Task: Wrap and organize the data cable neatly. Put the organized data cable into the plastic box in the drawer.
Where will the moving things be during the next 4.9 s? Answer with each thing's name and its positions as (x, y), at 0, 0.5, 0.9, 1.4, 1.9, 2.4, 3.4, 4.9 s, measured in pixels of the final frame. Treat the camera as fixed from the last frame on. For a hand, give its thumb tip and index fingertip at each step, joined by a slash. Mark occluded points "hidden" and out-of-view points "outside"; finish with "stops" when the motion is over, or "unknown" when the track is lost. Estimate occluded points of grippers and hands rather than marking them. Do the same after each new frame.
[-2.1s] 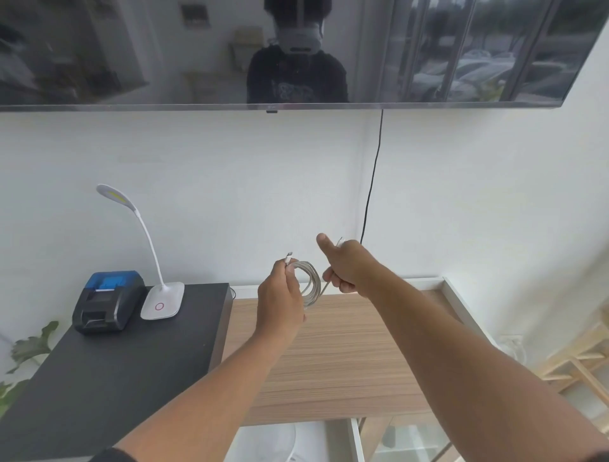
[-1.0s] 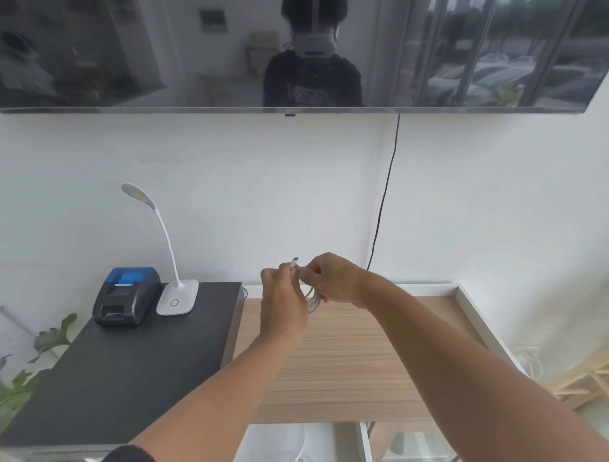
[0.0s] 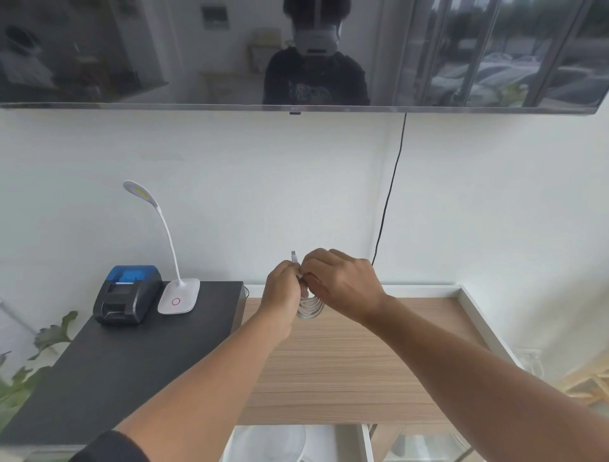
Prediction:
coiled grey data cable: (308, 302) (318, 296) (315, 301) (311, 417) outside outside outside outside
left hand: (297, 274)/(302, 280) (296, 261)/(310, 275) (297, 265)/(299, 264) (304, 383)/(309, 383) outside outside outside outside
right hand: (310, 269)/(306, 272) (311, 250)/(317, 247) (307, 273)/(304, 284) (315, 388)/(311, 392) outside outside outside outside

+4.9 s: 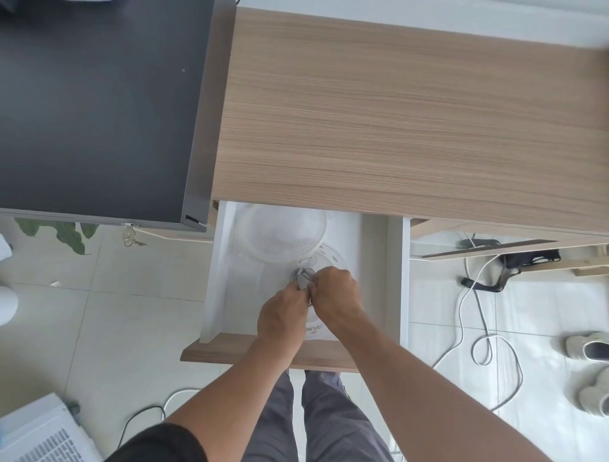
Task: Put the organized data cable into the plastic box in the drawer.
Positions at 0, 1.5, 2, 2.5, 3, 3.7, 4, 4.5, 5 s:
left hand: (294, 305)/(303, 300) (296, 300)/(295, 283) (304, 297)/(302, 277) (298, 275)/(302, 287) (291, 273)/(302, 285) (292, 289)/(288, 281) (289, 285)/(286, 278) (278, 287)/(279, 282) (288, 284)/(294, 279)
right hand: (318, 285)/(318, 294) (315, 282)/(308, 276) (314, 279)/(308, 284) (319, 280)/(310, 278) (312, 277)/(308, 283) (311, 272)/(308, 271) (315, 276)/(306, 275) (329, 286)/(323, 280) (318, 290)/(303, 292)

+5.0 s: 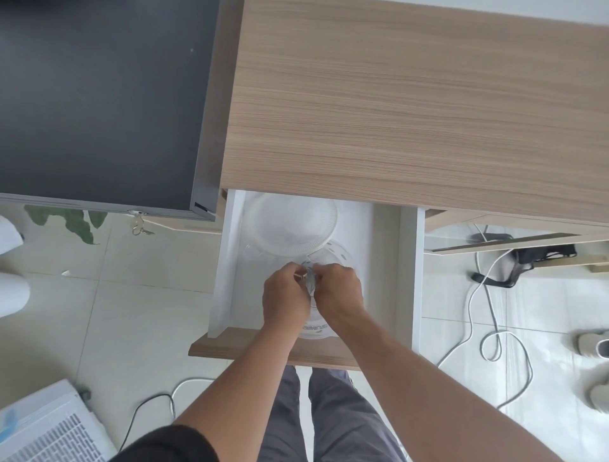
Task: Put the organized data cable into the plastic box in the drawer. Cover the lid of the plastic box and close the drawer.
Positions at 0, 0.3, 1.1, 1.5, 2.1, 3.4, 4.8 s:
coiled grey data cable: (310, 282) (309, 285) (304, 280) (310, 291) (311, 288) (308, 274) (328, 265)
left hand: (298, 275)/(303, 271) (308, 282)/(313, 285) (298, 284)/(297, 279) (301, 275)/(300, 279) (293, 273)/(294, 278) (300, 274)/(289, 276) (256, 238)/(260, 248)
right hand: (328, 282)/(313, 284) (319, 272)/(315, 281) (312, 276)/(310, 269) (315, 271)/(316, 285) (312, 287)/(308, 275) (323, 274)/(322, 270) (339, 238)/(345, 229)

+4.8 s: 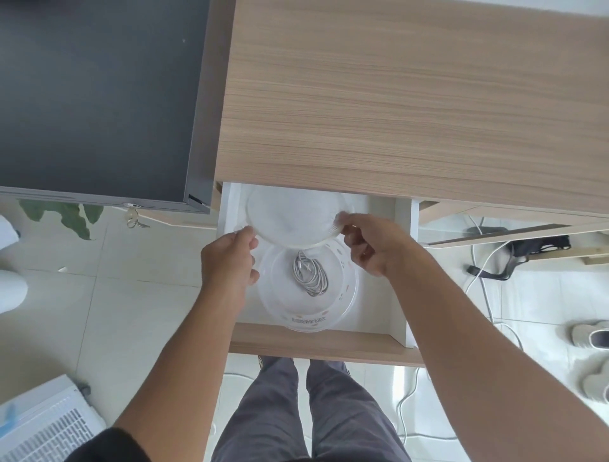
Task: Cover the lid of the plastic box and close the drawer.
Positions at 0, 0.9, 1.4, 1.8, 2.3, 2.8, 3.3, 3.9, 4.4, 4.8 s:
round translucent plastic lid: (296, 215) (325, 252) (317, 264) (318, 265) (317, 263) stops
left hand: (251, 230)/(255, 240) (266, 253)/(273, 269) (257, 261)/(263, 269) (286, 261)/(258, 245) (283, 260)/(269, 252) (279, 258)/(262, 259) (278, 249)/(260, 250) (279, 245)/(268, 247) (278, 245)/(264, 246) (272, 250)/(256, 259)
right hand: (334, 230)/(339, 221) (364, 278)/(371, 275) (362, 289)/(362, 292) (363, 261)/(365, 254) (360, 260)/(365, 250) (359, 258)/(362, 258) (356, 247)/(364, 235) (357, 243)/(361, 233) (353, 242)/(353, 218) (353, 245)/(351, 222)

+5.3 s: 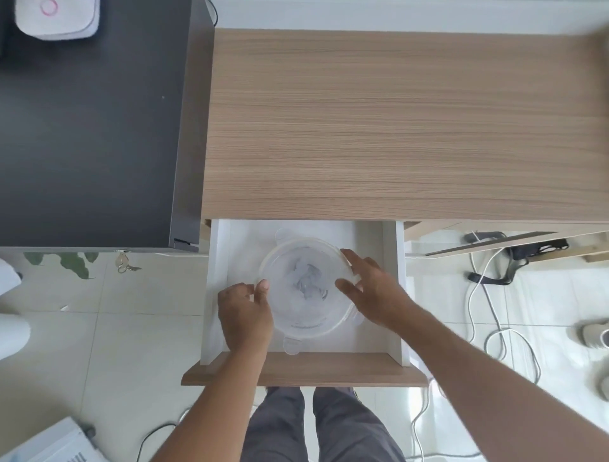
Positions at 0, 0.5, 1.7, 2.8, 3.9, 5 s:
white drawer with wooden front: (305, 300) (305, 300) (305, 300) (305, 300) (307, 240) (322, 230)
left hand: (262, 278)/(259, 292) (263, 277)/(257, 294) (295, 320)/(297, 236) (206, 347)/(196, 322) (193, 256)/(214, 260) (231, 233)/(251, 245)
right hand: (336, 283)/(341, 247) (342, 318)/(345, 254) (341, 311)/(339, 246) (424, 336)/(447, 326) (424, 247)/(403, 255) (413, 225)/(387, 242)

